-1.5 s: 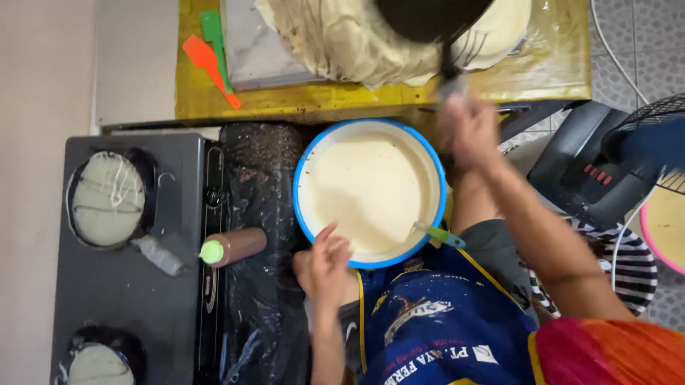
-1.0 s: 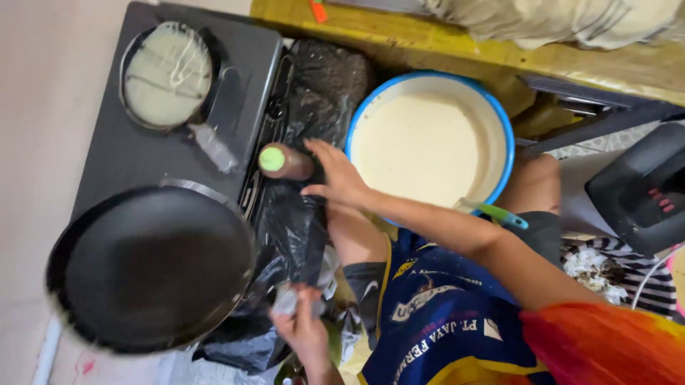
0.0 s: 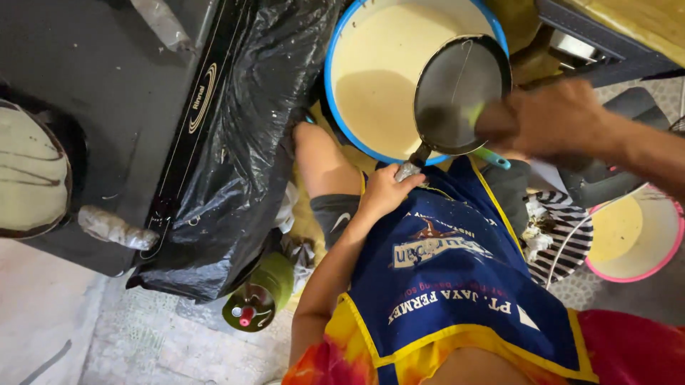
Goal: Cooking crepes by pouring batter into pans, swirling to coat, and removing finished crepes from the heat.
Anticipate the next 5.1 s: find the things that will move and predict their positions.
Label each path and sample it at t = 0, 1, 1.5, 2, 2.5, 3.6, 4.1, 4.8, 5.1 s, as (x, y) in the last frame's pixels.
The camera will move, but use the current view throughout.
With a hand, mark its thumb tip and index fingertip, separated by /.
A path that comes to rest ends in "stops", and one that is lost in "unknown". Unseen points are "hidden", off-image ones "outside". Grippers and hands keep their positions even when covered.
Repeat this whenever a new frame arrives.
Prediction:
black frying pan with wrapped handle: (462, 94) (124, 169) (372, 93) (387, 77) (394, 59) (432, 80) (450, 80) (466, 56) (474, 54)
brown squeeze bottle with green cap: (512, 121) (241, 68) (245, 64) stops
ladle with green handle: (487, 155) (487, 155) (468, 144) (524, 86) (468, 80) (474, 73) (520, 62) (530, 47) (489, 71)
left hand: (422, 176)/(405, 185) (284, 243)/(284, 252) (365, 189)/(352, 201) (355, 158)/(334, 164) (363, 131)/(359, 146) (396, 136)/(391, 150) (403, 167)/(394, 165) (428, 173)/(418, 175) (427, 173)/(417, 177)
right hand: (483, 152)/(518, 116) (236, 98)/(239, 40) (488, 137)/(485, 144) (593, 94)/(589, 89) (524, 112)/(523, 81) (523, 121)/(528, 87) (555, 118)/(565, 91) (588, 113)/(585, 79) (556, 116)/(544, 99)

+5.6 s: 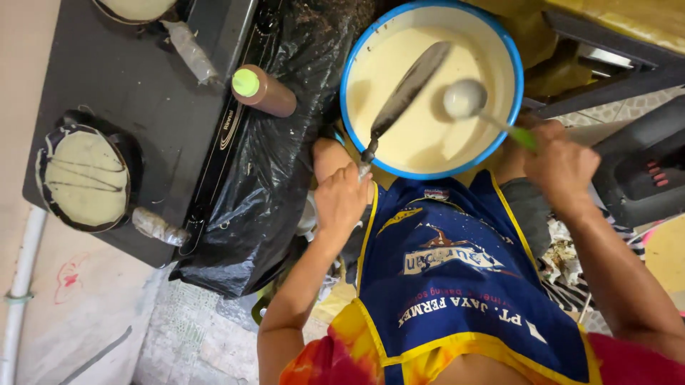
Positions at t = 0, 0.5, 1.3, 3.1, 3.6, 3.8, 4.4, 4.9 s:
black frying pan with wrapped handle: (410, 89) (427, 92) (390, 87) (91, 168) stops
black frying pan with wrapped handle: (85, 178) (85, 178) (85, 178) outside outside (230, 40) (170, 174) (415, 103)
brown squeeze bottle with green cap: (263, 91) (263, 91) (263, 91) (263, 91) (263, 91) (266, 86) (275, 71) (467, 123)
ladle with green handle: (492, 121) (463, 161) hidden (482, 161) stops
left hand: (369, 175)/(353, 175) (369, 167)/(358, 160) (352, 182)/(346, 180) (225, 207)/(260, 202) (399, 146)/(378, 108) (372, 174)/(345, 146) (273, 240)/(270, 237) (394, 190)/(382, 194)
right hand: (534, 143)/(552, 142) (490, 175)/(484, 164) (179, 186)/(196, 180) (627, 14)/outside (504, 42)/(486, 73) (356, 131)/(335, 152) (275, 101)/(283, 57) (459, 144)/(468, 94)

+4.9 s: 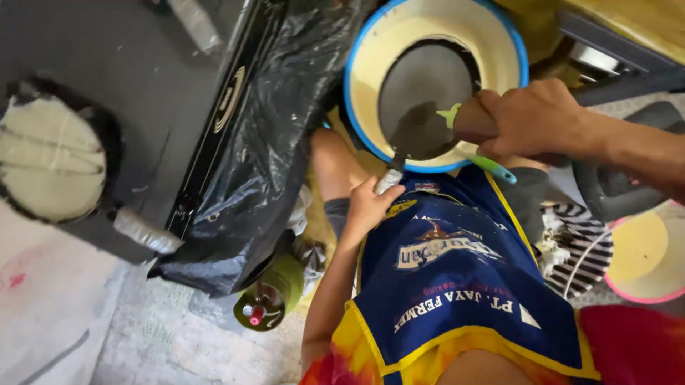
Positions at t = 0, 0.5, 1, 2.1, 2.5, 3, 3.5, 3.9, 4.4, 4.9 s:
black frying pan with wrapped handle: (428, 98) (462, 91) (193, 107) (405, 90) (405, 73) (385, 57) (405, 41) (450, 94) (463, 82) (437, 74)
brown squeeze bottle with green cap: (487, 123) (531, 98) (350, 45) (261, 78) stops
ladle with green handle: (484, 164) (484, 164) hidden (517, 102) (498, 101) (475, 51) (473, 77) (475, 76) (517, 76) (524, 73)
left hand: (399, 188)/(385, 192) (427, 177)/(415, 179) (305, 211)/(295, 206) (372, 168)/(359, 173) (367, 145)/(349, 158) (358, 130)/(361, 148) (403, 141)/(405, 147) (409, 140)/(404, 151) (409, 170)/(401, 172) (394, 159)/(380, 161)
right hand: (477, 144)/(485, 93) (528, 127)/(547, 94) (340, 85)/(357, 31) (568, 116)/(568, 120) (571, 132)/(567, 104) (551, 100)/(545, 69) (559, 122)/(547, 103) (534, 131)/(536, 99) (569, 135)/(579, 102) (562, 126)/(572, 101)

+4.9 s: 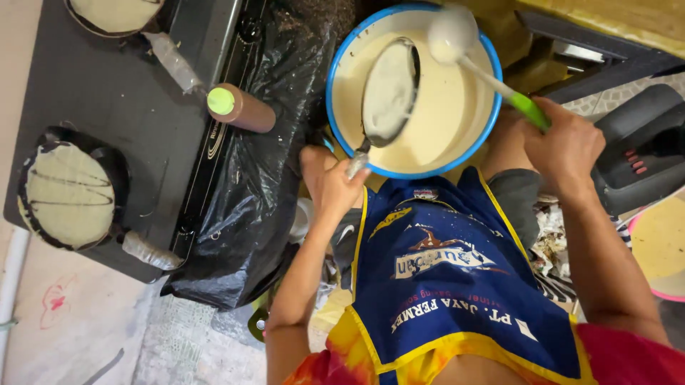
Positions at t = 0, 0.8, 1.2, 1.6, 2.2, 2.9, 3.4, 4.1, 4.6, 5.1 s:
black frying pan with wrapped handle: (391, 92) (389, 95) (394, 56) (335, 19) (131, 0) outside stops
black frying pan with wrapped handle: (116, 11) (116, 11) (116, 11) (93, 8) outside outside outside outside (94, 223) (364, 115)
brown squeeze bottle with green cap: (242, 109) (242, 109) (242, 109) (242, 109) (242, 109) (242, 109) (242, 109) (242, 109) (240, 115) (447, 105)
ladle with green handle: (489, 78) (455, 159) (478, 162) stops
left hand: (368, 172)/(357, 175) (354, 168)/(341, 163) (361, 169)/(347, 161) (349, 132)/(353, 141) (193, 22)/(215, 32) (364, 118)/(398, 129) (384, 135)/(401, 141) (432, 137)/(414, 108) (247, 267)/(246, 266) (368, 204)/(365, 216)
right hand: (525, 126)/(534, 101) (457, 160)/(478, 158) (311, 95)/(330, 96) (143, 51)/(151, 53) (438, 17)/(397, 8) (595, 52)/(661, 14) (592, 46)/(654, 1) (448, 89)/(429, 111) (243, 147)/(240, 91) (419, 132)/(450, 89)

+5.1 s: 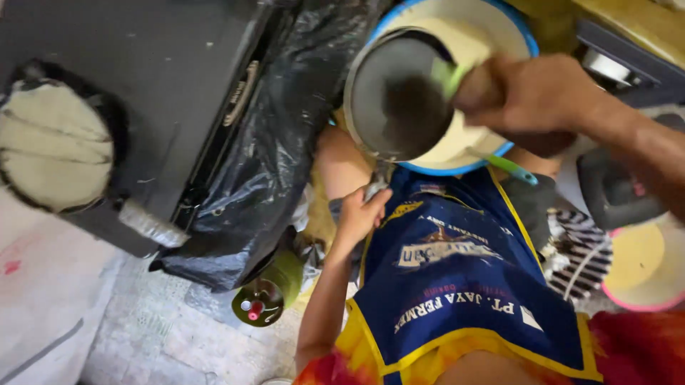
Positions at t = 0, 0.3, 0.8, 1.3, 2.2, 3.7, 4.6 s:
black frying pan with wrapped handle: (401, 96) (480, 104) (454, 83) (148, 145) (426, 86) (439, 25) (493, 69)
brown squeeze bottle with green cap: (498, 98) (538, 92) (539, 114) (278, 63) (273, 70) stops
ladle with green handle: (501, 164) (501, 164) (501, 164) (515, 144) (547, 101) (495, 80) (527, 69)
left hand: (385, 192)/(380, 204) (438, 185)/(427, 197) (419, 177)/(412, 188) (302, 231)/(299, 233) (387, 162)/(372, 176) (425, 132)/(424, 150) (435, 165)/(424, 169)
right hand: (465, 123)/(502, 82) (519, 126)/(542, 98) (510, 127)/(552, 101) (266, 94)/(277, 38) (589, 115)/(588, 121) (576, 122)/(559, 98) (576, 129)/(582, 94)

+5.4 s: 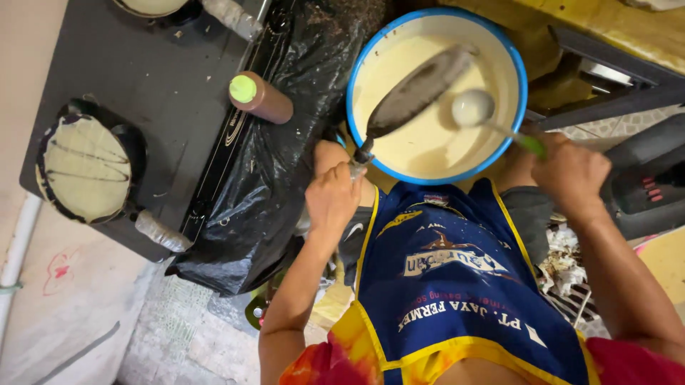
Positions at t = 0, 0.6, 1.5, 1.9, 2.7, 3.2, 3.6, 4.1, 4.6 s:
black frying pan with wrapped handle: (86, 169) (86, 169) (90, 179) (148, 107) outside outside outside outside outside
black frying pan with wrapped handle: (420, 92) (407, 114) (346, 85) (55, 203) (122, 148) (122, 148) (122, 148) (122, 148) hidden
ladle with green handle: (501, 129) (481, 163) (495, 170) stops
left hand: (365, 172)/(345, 176) (364, 175)/(365, 179) (318, 177)/(323, 178) (157, 213)/(178, 213) unknown
right hand: (541, 157)/(545, 145) (486, 171)/(497, 167) (121, 234)/(134, 239) (241, 154)/(213, 142) (610, 100)/outside (610, 93)/outside (493, 108)/(452, 138) outside outside

